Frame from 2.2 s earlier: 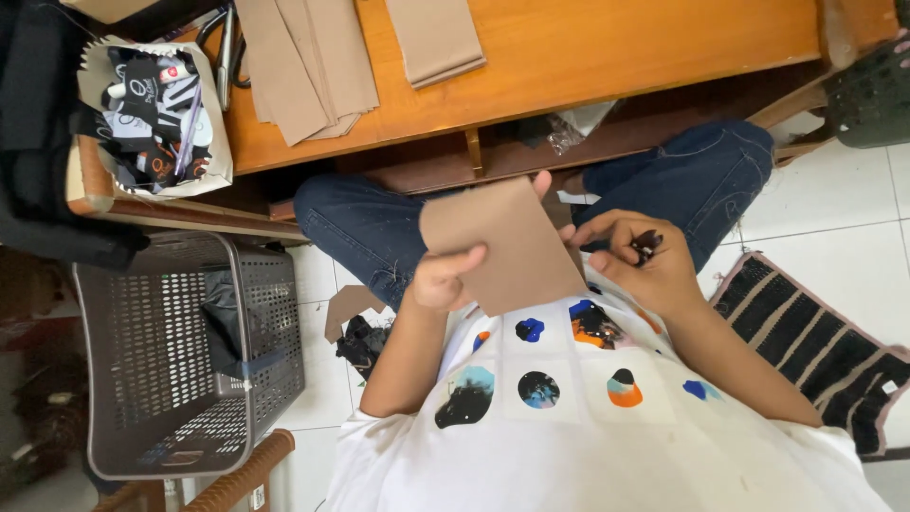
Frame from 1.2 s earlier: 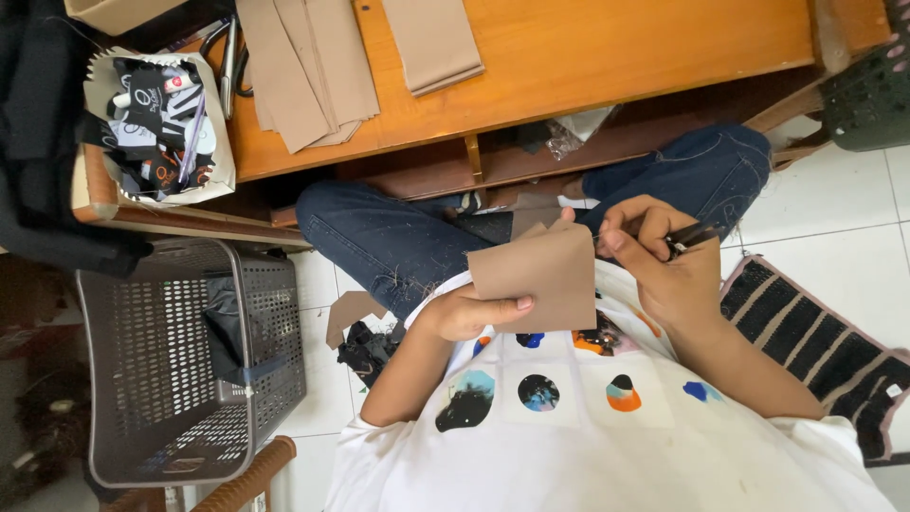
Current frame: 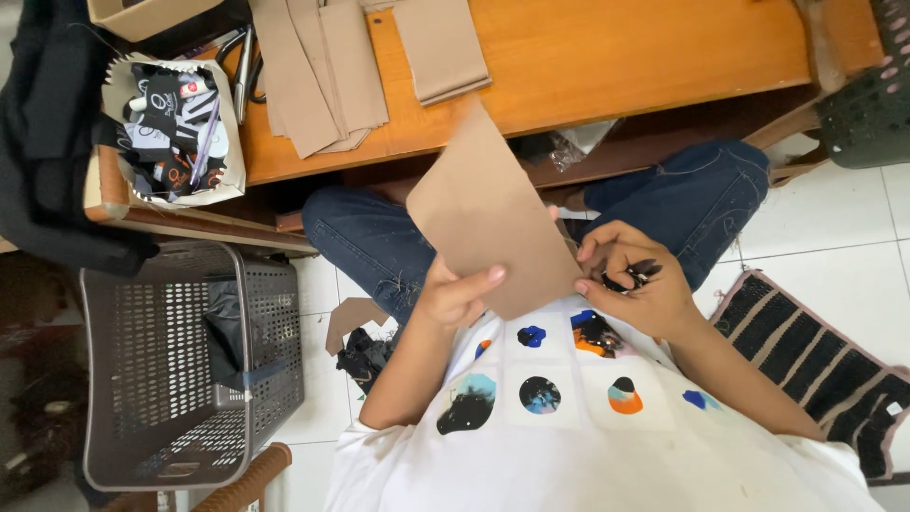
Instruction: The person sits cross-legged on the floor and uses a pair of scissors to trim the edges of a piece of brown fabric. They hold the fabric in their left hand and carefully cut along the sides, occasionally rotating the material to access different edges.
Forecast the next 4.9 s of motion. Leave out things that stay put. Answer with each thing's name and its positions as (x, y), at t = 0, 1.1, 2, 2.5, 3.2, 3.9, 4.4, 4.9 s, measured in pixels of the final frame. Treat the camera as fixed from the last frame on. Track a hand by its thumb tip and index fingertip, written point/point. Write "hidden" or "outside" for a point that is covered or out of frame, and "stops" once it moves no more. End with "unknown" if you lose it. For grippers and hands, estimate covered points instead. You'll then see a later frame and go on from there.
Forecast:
brown fabric piece: (492, 220) (513, 225) (521, 232) (533, 242) (551, 238) (553, 236) (554, 239) (563, 245)
small black thread snips: (638, 273) (673, 243) (668, 247) (717, 229) (719, 230) (696, 215) (681, 227) (711, 211)
left hand: (503, 274)/(498, 205) (522, 276)/(536, 239) (523, 275)/(530, 232) (534, 305)/(542, 244) (533, 263)/(551, 233) (535, 272)/(562, 248) (533, 270)/(561, 253) (539, 276)/(567, 250)
right hand: (576, 285)/(628, 294) (604, 239)/(650, 274) (595, 241)/(651, 274) (645, 217)/(685, 260) (645, 238)/(689, 264) (631, 234)/(679, 257) (612, 254)/(676, 260) (655, 212)/(697, 242)

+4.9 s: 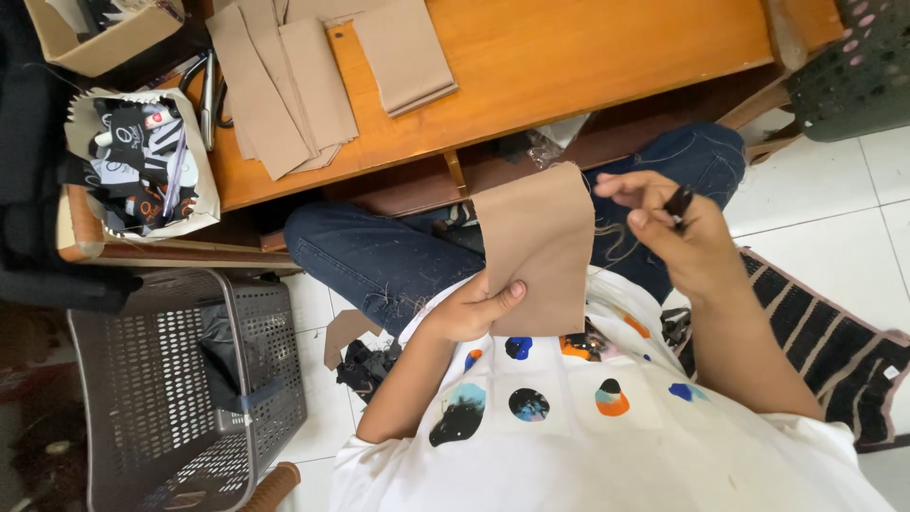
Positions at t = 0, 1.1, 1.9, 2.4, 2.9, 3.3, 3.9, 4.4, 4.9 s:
brown fabric piece: (537, 247) (513, 254) (523, 283) (522, 280) (521, 282) (515, 275) (518, 278) stops
small black thread snips: (677, 205) (642, 266) (622, 279) (637, 264) (618, 251) (608, 248) (673, 221) (648, 234) (678, 217)
left hand: (516, 281)/(542, 253) (511, 274)/(517, 229) (545, 296)/(530, 282) (536, 290)/(520, 283) (541, 293)/(529, 271) (540, 287)/(529, 258) (532, 281)/(532, 265) (515, 269)/(526, 259) (513, 271)/(523, 285)
right hand: (622, 210)/(666, 236) (570, 267)/(634, 292) (565, 295)/(619, 305) (576, 269)/(629, 293) (562, 284)/(622, 279) (556, 286)/(611, 276) (610, 230)/(660, 250) (591, 259)/(643, 263) (629, 239)/(652, 253)

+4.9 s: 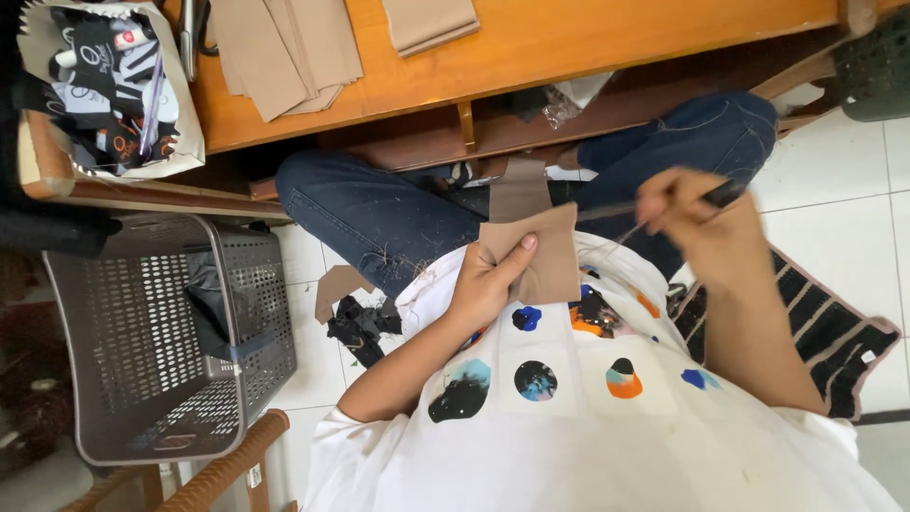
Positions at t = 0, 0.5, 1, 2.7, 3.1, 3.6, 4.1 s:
brown fabric piece: (539, 255) (534, 248) (520, 226) (540, 216) (549, 232) (536, 228) (506, 116)
small black thread snips: (721, 195) (636, 257) (797, 170) hidden hidden (760, 126) (596, 163)
left hand: (530, 243)/(538, 258) (525, 235)/(540, 234) (488, 208)/(514, 198) (524, 276)/(529, 255) (527, 281)/(546, 263) (522, 258)/(546, 238) (495, 124)/(501, 124)
right hand: (660, 215)/(687, 234) (580, 284)/(647, 268) (758, 131)/(769, 177) unknown

